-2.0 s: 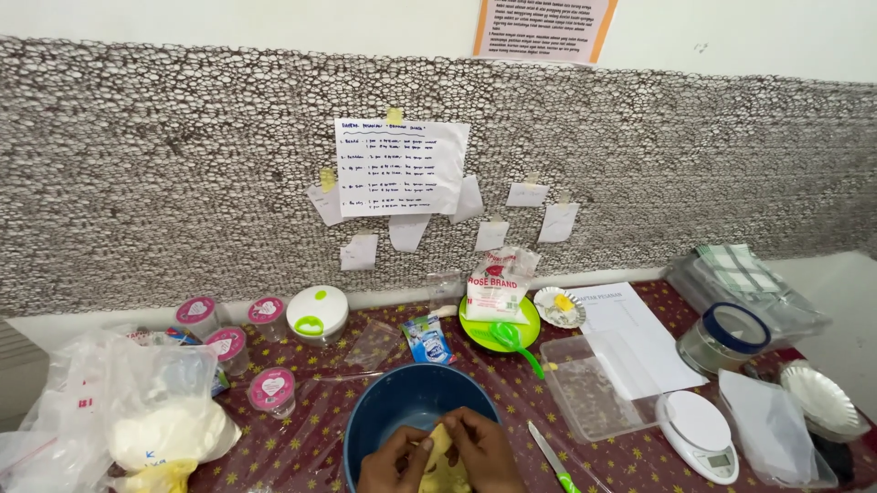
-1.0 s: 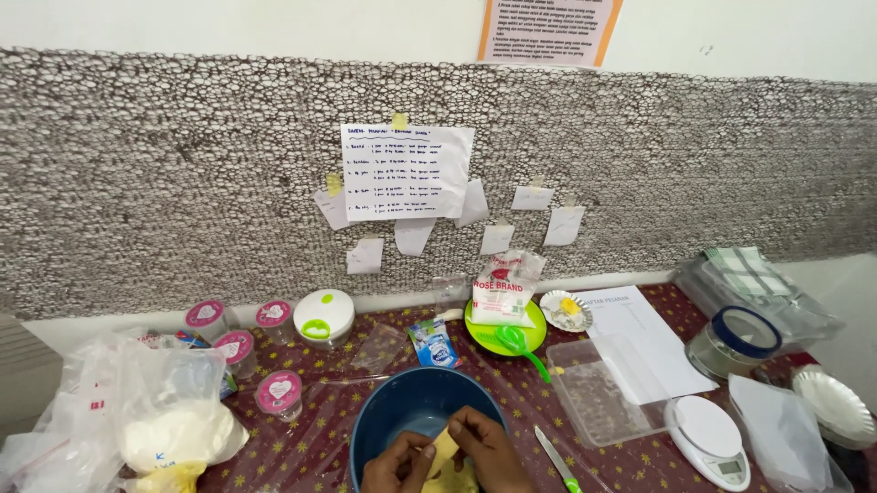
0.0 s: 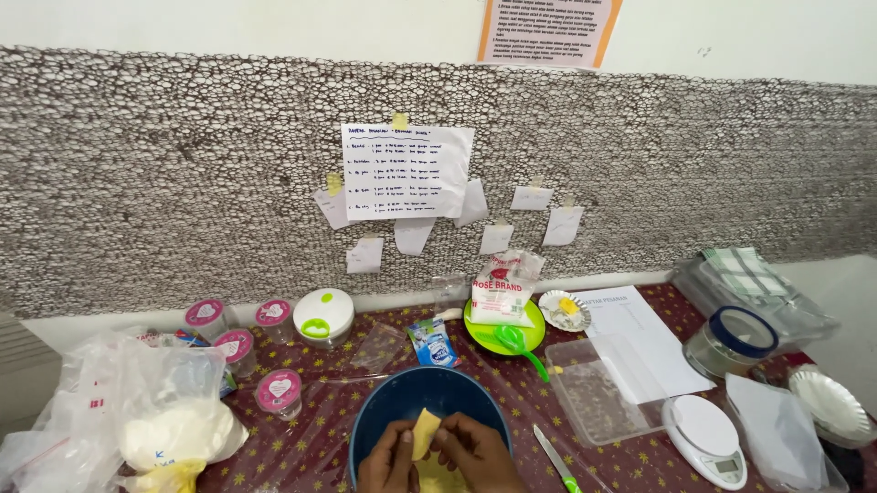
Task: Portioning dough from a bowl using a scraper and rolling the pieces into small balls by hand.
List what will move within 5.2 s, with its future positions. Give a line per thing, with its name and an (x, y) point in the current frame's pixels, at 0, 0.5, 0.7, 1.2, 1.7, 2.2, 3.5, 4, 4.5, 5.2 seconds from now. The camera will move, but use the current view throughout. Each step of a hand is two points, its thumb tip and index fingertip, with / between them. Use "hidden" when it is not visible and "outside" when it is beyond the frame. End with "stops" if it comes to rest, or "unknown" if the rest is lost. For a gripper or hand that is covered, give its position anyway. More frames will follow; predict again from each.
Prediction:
left hand: (411, 430)/(427, 436) (419, 435)/(428, 433) (420, 438)/(428, 420) (418, 439)/(424, 417) (421, 445)/(425, 419) (419, 437)/(426, 418) (419, 436)/(434, 434) (414, 434)/(434, 433) (435, 452)/(436, 422) (424, 441)/(433, 417)
right hand: (438, 429)/(436, 442) (430, 438)/(442, 445) (440, 428)/(444, 442) (423, 444)/(441, 446) (427, 441)/(444, 447) (438, 434)/(439, 447) (433, 447)/(431, 451) (430, 444)/(431, 452) (437, 432)/(439, 445) (433, 434)/(441, 435)

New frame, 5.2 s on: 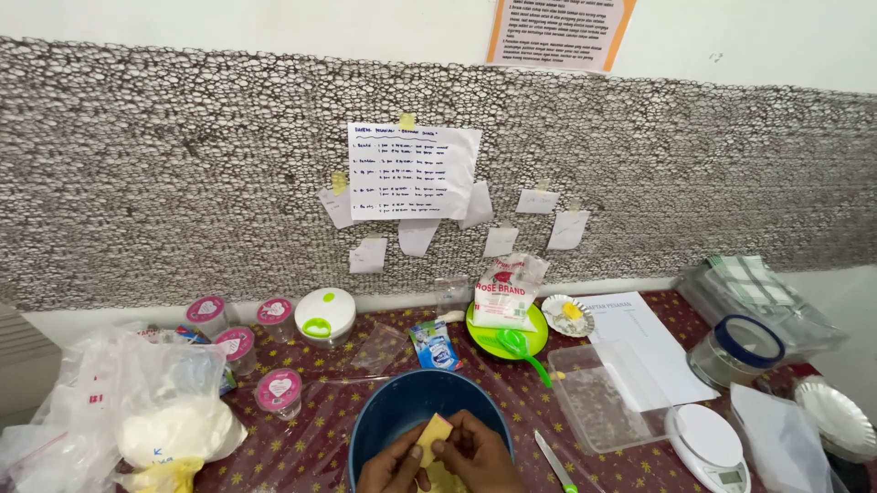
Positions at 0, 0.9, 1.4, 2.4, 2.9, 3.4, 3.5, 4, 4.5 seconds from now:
small pink plastic scraper: hidden (425, 405) (424, 422) (423, 459) (424, 460) (427, 459) (430, 457) (423, 452) (424, 447)
small piece of yellow dough: (434, 435) (418, 424) (436, 429) (442, 430) (447, 429) (453, 432) (455, 429) (445, 427) (443, 421)
left hand: (423, 445)/(432, 420) (403, 430)/(414, 409) (421, 443)/(428, 414) (432, 447)/(435, 417) (426, 455)/(435, 417) (425, 457)/(435, 417) (427, 453)/(435, 417) (420, 456)/(430, 417) (413, 456)/(433, 421)
right hand: (433, 438)/(440, 439) (421, 462)/(431, 467) (426, 443)/(436, 404) (425, 448)/(437, 398) (430, 436)/(441, 399) (429, 434)/(443, 397) (435, 431)/(448, 396) (427, 438)/(442, 399) (436, 433)/(446, 398)

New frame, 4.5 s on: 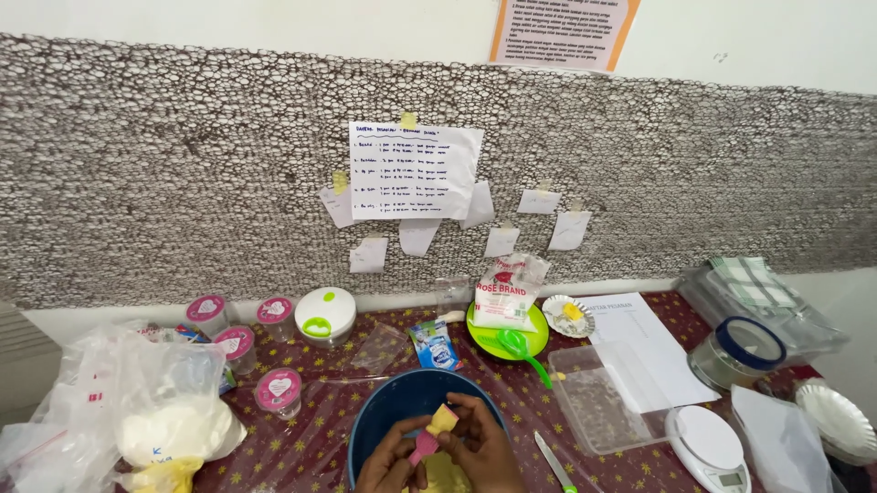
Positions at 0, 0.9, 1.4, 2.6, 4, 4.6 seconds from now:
right hand: (436, 433)/(446, 398) (445, 426)/(450, 401) (447, 432)/(446, 408) (451, 421)/(450, 416) (439, 427)/(448, 420) (448, 419)/(448, 426)

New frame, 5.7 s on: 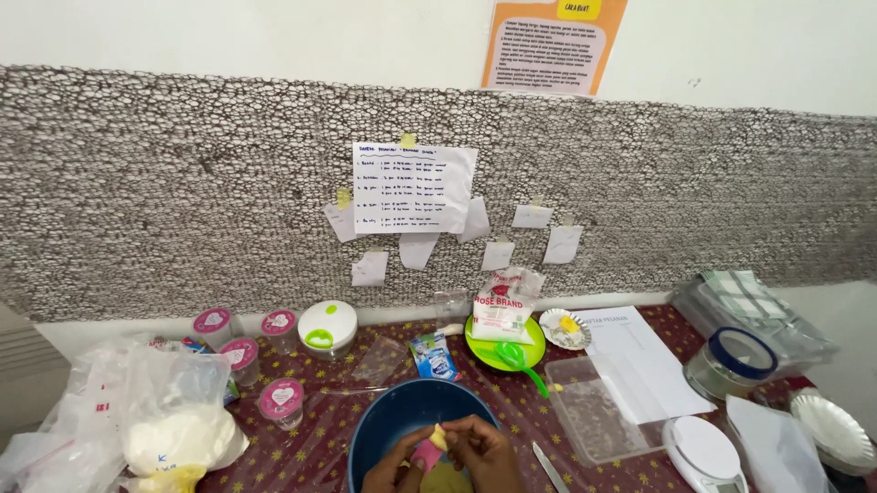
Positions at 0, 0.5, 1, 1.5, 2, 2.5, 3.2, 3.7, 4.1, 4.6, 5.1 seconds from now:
right hand: (449, 433)/(441, 430) (450, 434)/(449, 441) (449, 426)/(452, 448) (443, 432)/(451, 446) (442, 439)/(436, 430) (445, 440)/(441, 433) (450, 437)/(444, 436) (451, 432)/(439, 424) (449, 435)/(435, 430) (445, 434)/(426, 422) (445, 436)/(441, 446)

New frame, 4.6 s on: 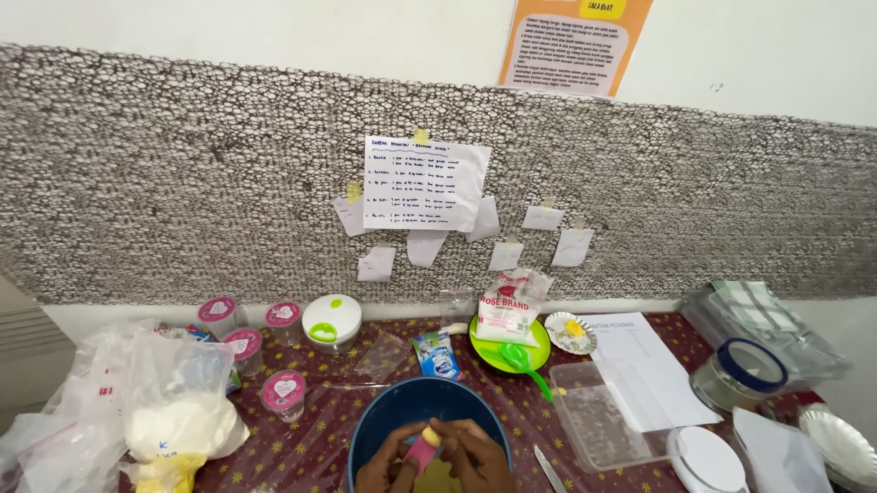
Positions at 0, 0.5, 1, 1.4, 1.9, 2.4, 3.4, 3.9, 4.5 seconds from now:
small piece of yellow dough: (430, 437) (444, 453) (442, 452) (442, 447) (444, 444) (437, 433) (434, 433) (437, 439) (441, 448)
left hand: (415, 459)/(428, 427) (421, 471)/(443, 442) (421, 471)/(436, 436) (419, 471)/(437, 437) (419, 471)/(435, 431) (414, 462)/(428, 422) (416, 456)/(428, 420) (416, 463)/(430, 427) (419, 464)/(439, 436)
right hand: (447, 434)/(428, 421) (447, 436)/(442, 446) (446, 437)/(439, 443) (453, 429)/(439, 434) (449, 430)/(442, 437) (451, 434)/(440, 420) (444, 441)/(441, 433) (443, 448)/(444, 441) (448, 434)/(443, 444)

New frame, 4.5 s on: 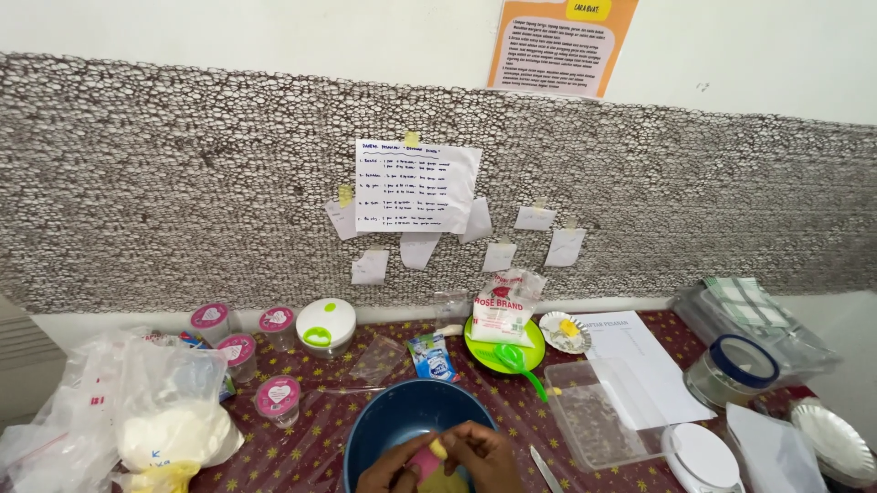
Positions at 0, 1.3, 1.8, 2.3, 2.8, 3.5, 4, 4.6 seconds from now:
small piece of yellow dough: (438, 449) (436, 434) (435, 434) (437, 434) (436, 433) (583, 378) hidden hidden
left hand: (417, 466)/(436, 437) (417, 464)/(426, 424) (414, 463)/(426, 424) (413, 462)/(427, 423) (415, 457)/(416, 415) (415, 467)/(422, 427) stops
right hand: (445, 436)/(441, 445) (443, 431)/(436, 428) (439, 446)/(434, 424) (440, 446)/(436, 425) (429, 440)/(426, 423) (584, 389)/(583, 379) (562, 395)/(556, 392) (561, 399)/(555, 391)

